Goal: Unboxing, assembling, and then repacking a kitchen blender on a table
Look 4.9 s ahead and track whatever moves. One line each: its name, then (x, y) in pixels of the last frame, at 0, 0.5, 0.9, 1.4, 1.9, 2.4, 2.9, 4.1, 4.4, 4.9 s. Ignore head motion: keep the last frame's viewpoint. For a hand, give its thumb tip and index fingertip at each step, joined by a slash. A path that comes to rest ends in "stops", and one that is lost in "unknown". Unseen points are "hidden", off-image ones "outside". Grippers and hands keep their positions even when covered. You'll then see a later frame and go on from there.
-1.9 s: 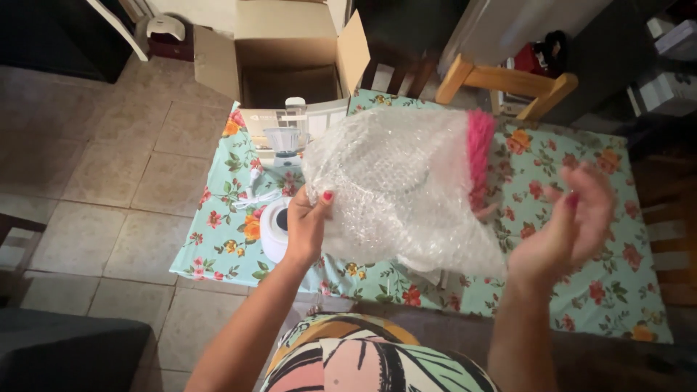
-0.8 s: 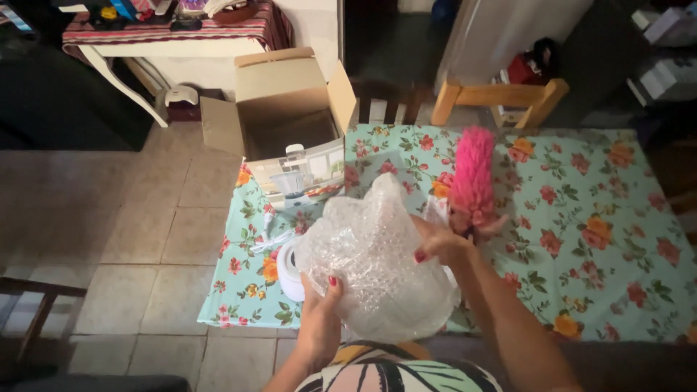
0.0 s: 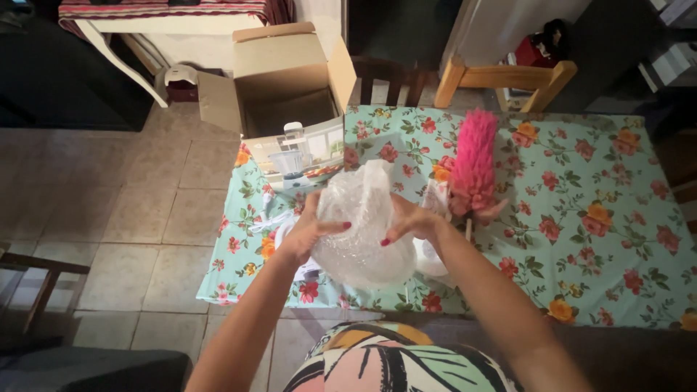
bubble-wrapped blender jar: (363, 231) (376, 219) (379, 217) (372, 211) (377, 218) (365, 217) (367, 214) (361, 172) (350, 120) (314, 52)
left hand: (353, 227)/(330, 192) (349, 215)/(360, 185) (361, 190)/(374, 175) (390, 244)/(393, 210) (380, 242)/(393, 214) (380, 235)/(393, 237) (378, 237)/(388, 243) (326, 198)/(344, 175) (303, 135)/(287, 115) (248, 89)/(245, 39)
right hand: (378, 259)/(349, 194) (381, 260)/(379, 216) (364, 253)/(394, 217) (366, 242)/(391, 240) (409, 239)/(422, 212) (362, 278)/(373, 276) (402, 225)/(365, 233) (413, 182)/(393, 170) (397, 145)/(390, 139) (372, 77)/(372, 79)

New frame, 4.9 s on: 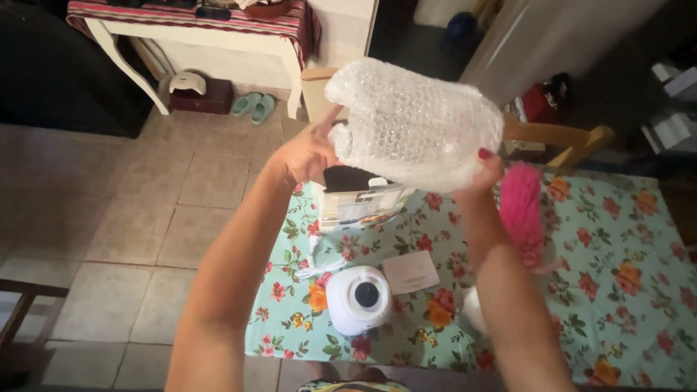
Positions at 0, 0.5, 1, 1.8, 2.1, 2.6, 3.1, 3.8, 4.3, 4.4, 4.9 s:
bubble-wrapped blender jar: (414, 125) (360, 126) (364, 141) (366, 182) (369, 198) (366, 215) (363, 229) (366, 216) (367, 212) (366, 213) (357, 204)
cardboard blender box: (359, 185) (359, 185) (359, 185) (358, 173) (362, 184) (369, 201) (370, 204) (371, 196) (374, 200) (372, 201) (360, 190)
left hand: (349, 159)/(345, 103) (321, 100)/(312, 95) (328, 149)/(327, 132) (347, 167)/(338, 167) (355, 192)/(347, 184) (353, 222)/(349, 205) (343, 222)/(347, 220) (349, 209)/(348, 199) (350, 224)/(344, 213) (346, 238)/(344, 238) (352, 223)/(346, 218)
right hand: (462, 153)/(461, 155) (409, 143)/(410, 139) (416, 165)/(399, 117) (404, 201)/(394, 162) (398, 208)/(391, 183) (390, 216)/(383, 210) (381, 231)/(385, 234) (378, 206)/(379, 206) (379, 191)/(379, 188) (378, 196)/(380, 191) (361, 207)/(363, 209)

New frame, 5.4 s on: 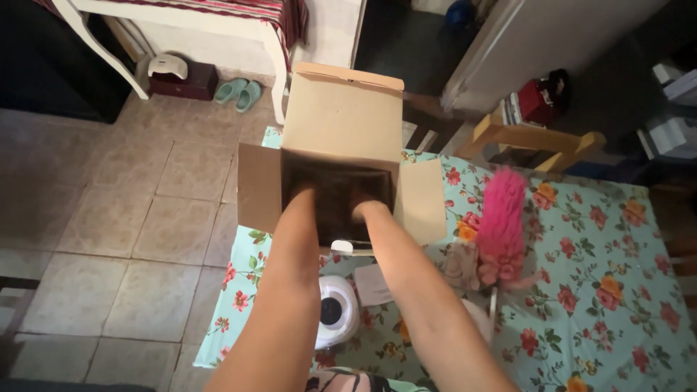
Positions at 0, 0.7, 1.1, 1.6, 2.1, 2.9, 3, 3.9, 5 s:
bubble-wrapped blender jar: (335, 207) (336, 208) (337, 204) hidden hidden (347, 234) (347, 234) hidden hidden
cardboard blender box: (340, 191) (342, 190) (344, 185) (348, 178) (343, 181) (350, 194) (350, 199) (351, 225) (349, 225)
brown cardboard insert: (339, 177) (339, 177) (339, 177) (361, 191) (359, 217) (351, 233) (351, 242) (342, 258) (338, 287)
left hand: (333, 186)/(327, 183) (331, 185)/(326, 185) (327, 180)/(324, 181) (321, 161)/(319, 162) (318, 180)/(305, 157) (341, 249)/(330, 217) (349, 254)/(337, 228) (315, 254)/(319, 250) (319, 227)/(318, 229)
right hand: (354, 211)/(355, 202) (354, 206)/(354, 204) (360, 199)/(363, 200) (371, 180)/(366, 176) (366, 224)/(358, 218) (357, 243)/(358, 228) (356, 256)/(360, 241) (370, 250)/(370, 251) (375, 238)/(375, 241)

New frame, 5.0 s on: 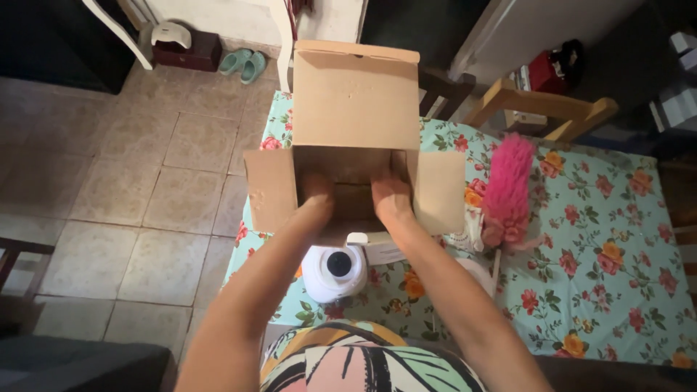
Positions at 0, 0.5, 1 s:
left hand: (324, 186)/(323, 188) (332, 211)/(327, 189) (353, 199)/(334, 192)
right hand: (380, 193)/(380, 198) (366, 211)/(354, 202) (363, 212)/(351, 203)

